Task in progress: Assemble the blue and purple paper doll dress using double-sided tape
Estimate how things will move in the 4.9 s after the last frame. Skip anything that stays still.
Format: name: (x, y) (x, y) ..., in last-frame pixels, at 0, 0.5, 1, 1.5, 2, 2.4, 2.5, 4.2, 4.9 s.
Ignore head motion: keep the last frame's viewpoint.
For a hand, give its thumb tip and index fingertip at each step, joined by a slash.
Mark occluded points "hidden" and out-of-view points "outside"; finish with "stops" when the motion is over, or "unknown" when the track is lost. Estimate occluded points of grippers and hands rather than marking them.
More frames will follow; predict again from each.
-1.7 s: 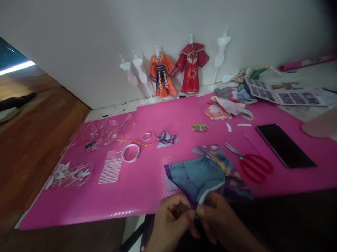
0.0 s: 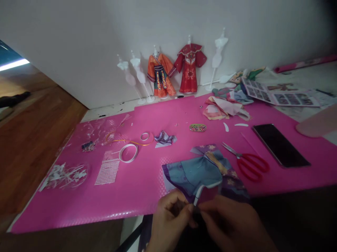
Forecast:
small white tape backing strip: hidden hidden hidden (199, 205) (195, 199) (191, 191) (190, 190) (77, 177) hidden
left hand: (197, 204)/(190, 212) (195, 207)/(194, 218) (195, 210)/(195, 222) (196, 209)/(191, 218) (182, 199)/(180, 201) (163, 183)/(162, 186) (163, 183)/(163, 186) (88, 167)/(88, 171) (170, 167)/(171, 170)
right hand: (204, 215)/(200, 219) (202, 211)/(200, 219) (204, 208)/(203, 218) (204, 206)/(203, 217) (201, 200)/(200, 210) (195, 192)/(194, 198) (194, 192)/(194, 198) (213, 195)/(210, 197) (231, 180)/(226, 179)

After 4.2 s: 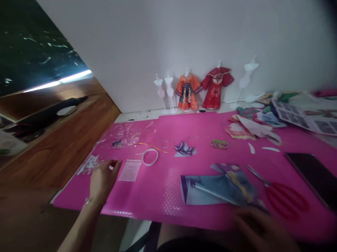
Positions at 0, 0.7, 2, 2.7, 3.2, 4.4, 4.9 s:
blue and purple paper doll dress: (222, 188) (222, 186) (227, 185) stops
left hand: (120, 162)/(119, 165) (190, 177)/(190, 180) (197, 188)/(196, 187) (212, 204)/(208, 205) (212, 204)/(208, 209) (211, 200)/(208, 204) (211, 202)/(210, 207)
right hand: (236, 218)/(232, 220) (258, 208)/(251, 205) (209, 197)/(210, 202) (213, 199)/(216, 205) (216, 198)/(218, 204) (218, 199)/(221, 206) (218, 201)/(220, 207)

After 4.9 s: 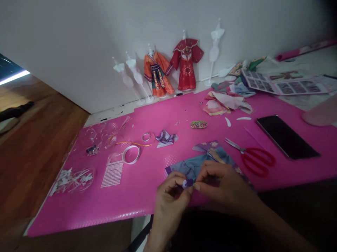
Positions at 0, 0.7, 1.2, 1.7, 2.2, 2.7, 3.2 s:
left hand: (191, 187)/(190, 192) (191, 186)/(190, 191) (190, 186)/(189, 191) (190, 186)/(190, 192) (190, 186)/(190, 193) (190, 186)/(189, 191) (187, 183)/(184, 188)
right hand: (197, 184)/(199, 189) (197, 183)/(199, 189) (196, 183)/(197, 189) (196, 184)/(195, 188) (196, 184)/(197, 191) (198, 182)/(197, 187) (200, 179)/(205, 184)

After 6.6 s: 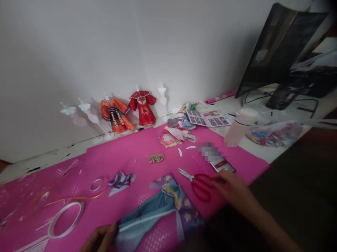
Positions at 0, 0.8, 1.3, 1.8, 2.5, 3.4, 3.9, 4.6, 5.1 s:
blue and purple paper doll dress: hidden (154, 210) (153, 212) (162, 205) (158, 204) (159, 200) (157, 201) (156, 202) (156, 198)
right hand: (214, 180)/(212, 180) (176, 197)/(173, 199) (173, 193)/(168, 194) (181, 182)/(175, 183) (180, 203)/(180, 197) (180, 207)/(172, 203) (177, 204)/(172, 203) (175, 204)/(169, 204) (175, 204)/(170, 200)

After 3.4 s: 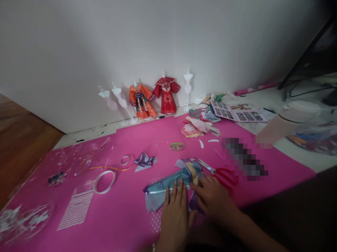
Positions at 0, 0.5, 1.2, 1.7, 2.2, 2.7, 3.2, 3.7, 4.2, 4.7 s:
blue and purple paper doll dress: (178, 183) (176, 183) (176, 184) (175, 180) (176, 179) (173, 178) (174, 178) stops
left hand: (192, 207)/(187, 185) (191, 210)/(186, 185) (183, 207)/(181, 188) (170, 202)/(168, 185) (176, 204)/(176, 196) (175, 196)/(175, 181) (175, 195)/(176, 182) (178, 201)/(174, 184) stops
right hand: (198, 193)/(190, 188) (195, 190)/(190, 187) (194, 189)/(188, 188) (193, 189)/(188, 185) (202, 207)/(197, 207) (186, 189)/(184, 186) (188, 190)/(184, 184) (184, 188)/(180, 183) (189, 190)/(182, 185) (191, 190)/(187, 184)

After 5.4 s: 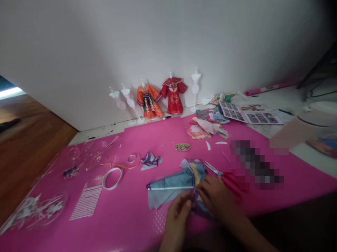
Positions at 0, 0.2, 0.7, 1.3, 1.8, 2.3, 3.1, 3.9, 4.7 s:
blue and purple paper doll dress: (180, 183) (180, 182) (181, 185) (181, 184) (182, 187) (183, 192) (185, 203) (190, 206) (194, 212)
left hand: (192, 201)/(193, 194) (190, 199)/(190, 192) (199, 199)/(195, 204) (197, 197)/(197, 199) (198, 202)/(201, 197) (184, 187)/(190, 183) (190, 207)/(197, 196) unknown
right hand: (200, 188)/(198, 192) (200, 189)/(198, 193) (198, 187)/(199, 192) (199, 212)/(201, 198) (214, 211)/(204, 205) (213, 208)/(208, 201) (215, 206)/(208, 209) (222, 199)/(215, 197) (226, 191)/(218, 191)

